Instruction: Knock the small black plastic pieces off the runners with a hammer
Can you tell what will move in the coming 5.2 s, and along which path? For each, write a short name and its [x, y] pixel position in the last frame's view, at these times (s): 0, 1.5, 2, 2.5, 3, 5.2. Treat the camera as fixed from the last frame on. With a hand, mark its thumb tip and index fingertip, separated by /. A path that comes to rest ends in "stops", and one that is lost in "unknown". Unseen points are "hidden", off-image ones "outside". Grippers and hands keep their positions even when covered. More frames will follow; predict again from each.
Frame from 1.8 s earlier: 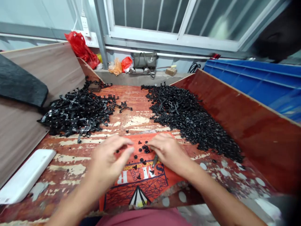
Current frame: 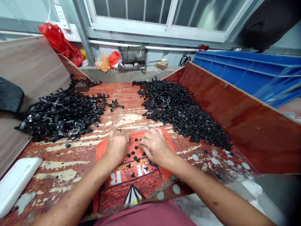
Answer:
left hand: [129, 139]/[129, 142] [125, 159]/[126, 155] [132, 170]/[131, 169] [131, 172]/[136, 168] [136, 167]/[136, 168] unknown
right hand: [141, 147]/[141, 149] [141, 150]/[141, 151] [145, 158]/[143, 157] [148, 176]/[145, 177] [147, 172]/[148, 172] [159, 107]/[160, 103]

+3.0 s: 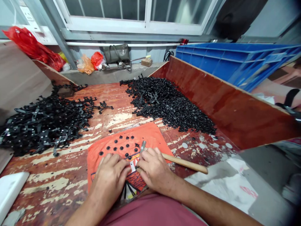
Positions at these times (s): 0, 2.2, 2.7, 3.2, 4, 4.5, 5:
black branched plastic runner: hidden hidden [153, 104] [133, 123] [109, 150] [111, 146] [105, 163]
right hand: [139, 166]/[140, 167] [147, 104]/[147, 100] [157, 100]/[157, 99] [143, 121]/[144, 120] [117, 161]/[115, 163] [123, 145]/[127, 147] [115, 159]/[116, 162]

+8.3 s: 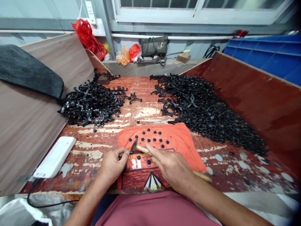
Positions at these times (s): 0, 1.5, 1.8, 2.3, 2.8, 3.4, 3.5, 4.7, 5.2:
wooden-handled hammer with green head: [167, 161] [169, 157] [168, 158] [170, 161] [161, 153] [174, 145] [175, 146] [176, 151] [172, 143]
black branched plastic runner: [126, 158] [127, 155] [127, 155] [127, 156] [137, 153] [118, 138] [119, 138] [125, 137] [125, 137]
left hand: [129, 151]/[128, 159] [129, 151]/[125, 160] [129, 151]/[126, 161] [129, 151]/[127, 159] [139, 154]/[137, 138] [125, 139]/[123, 143] [124, 138]/[122, 141] [132, 135]/[127, 142] [132, 136]/[126, 141]
right hand: [156, 158]/[146, 143] [157, 155]/[149, 139] [156, 157]/[146, 142] [155, 157]/[146, 143] [149, 157]/[147, 154] [160, 147]/[154, 143] [164, 148]/[157, 142] [166, 153]/[158, 150] [153, 142]/[145, 131]

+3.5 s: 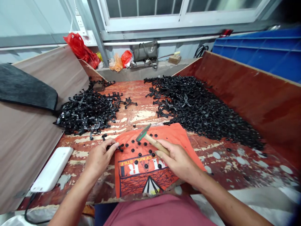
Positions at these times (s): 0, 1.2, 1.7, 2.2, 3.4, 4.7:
wooden-handled hammer with green head: [163, 150] [166, 156] [160, 149] [156, 147] [141, 144] [164, 144]
black branched plastic runner: [114, 145] [120, 144] [121, 144] [121, 145] [126, 155] [127, 141]
left hand: [119, 144]/[118, 148] [127, 141]/[123, 148] [127, 142]/[122, 147] [126, 142]/[122, 149] [125, 153]/[122, 145] [130, 138]/[128, 146]
right hand: [158, 151]/[151, 146] [161, 157]/[154, 153] [147, 146]/[139, 135] [145, 145]/[137, 133] [134, 152]/[132, 149] [155, 141]/[146, 131]

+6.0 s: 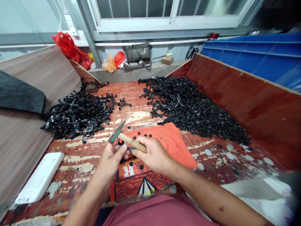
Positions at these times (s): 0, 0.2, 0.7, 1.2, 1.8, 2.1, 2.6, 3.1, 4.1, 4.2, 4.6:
wooden-handled hammer with green head: [140, 147] [139, 145] [144, 146] [161, 154] [161, 158] [160, 160] [163, 139] [173, 111] [155, 148] [153, 149] [143, 163]
black branched plastic runner: [123, 148] [122, 152] [115, 163] [119, 160] [120, 160] [119, 162] [114, 156] hidden hidden hidden hidden
black branched plastic runner: hidden hidden hidden hidden hidden hidden hidden hidden [139, 154] [137, 154] [135, 149]
left hand: [129, 145]/[123, 133] [114, 153]/[115, 141] [119, 153]/[116, 167] [123, 151]/[120, 162] [123, 152]/[122, 161] [123, 152]/[122, 162] [121, 152]/[119, 155] unknown
right hand: [134, 152]/[136, 152] [135, 151]/[133, 151] [136, 151]/[134, 151] [154, 153]/[147, 145] [146, 155]/[138, 143] [145, 157]/[137, 146] [160, 141]/[158, 140] [164, 107]/[165, 104] [152, 148]/[155, 155] [153, 150]/[154, 157] [150, 162]/[141, 161]

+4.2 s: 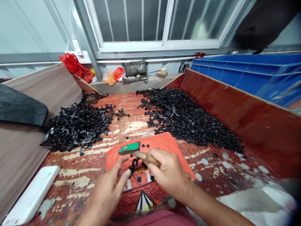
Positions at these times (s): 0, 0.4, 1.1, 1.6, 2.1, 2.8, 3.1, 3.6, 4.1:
wooden-handled hammer with green head: [150, 159] [141, 174] [166, 164] [169, 168] [164, 160] [161, 163] [155, 144] [139, 142] [159, 145]
black branched plastic runner: [135, 165] [133, 160] [124, 160] [126, 160] [127, 159] [126, 159] [121, 146] [127, 146] [124, 146]
left hand: [129, 169]/[127, 157] [132, 160]/[132, 154] [125, 156]/[124, 166] [128, 155]/[126, 164] [128, 156]/[126, 164] [129, 154]/[127, 164] [127, 144]/[124, 146] [135, 145]/[126, 139] [130, 144]/[125, 150]
right hand: [150, 161]/[152, 168] [147, 173]/[139, 172] [161, 160]/[153, 156] [159, 160]/[150, 155] [150, 156]/[143, 147] [147, 157]/[142, 147] [150, 149]/[146, 144] [134, 149]/[134, 148] [155, 147]/[155, 149]

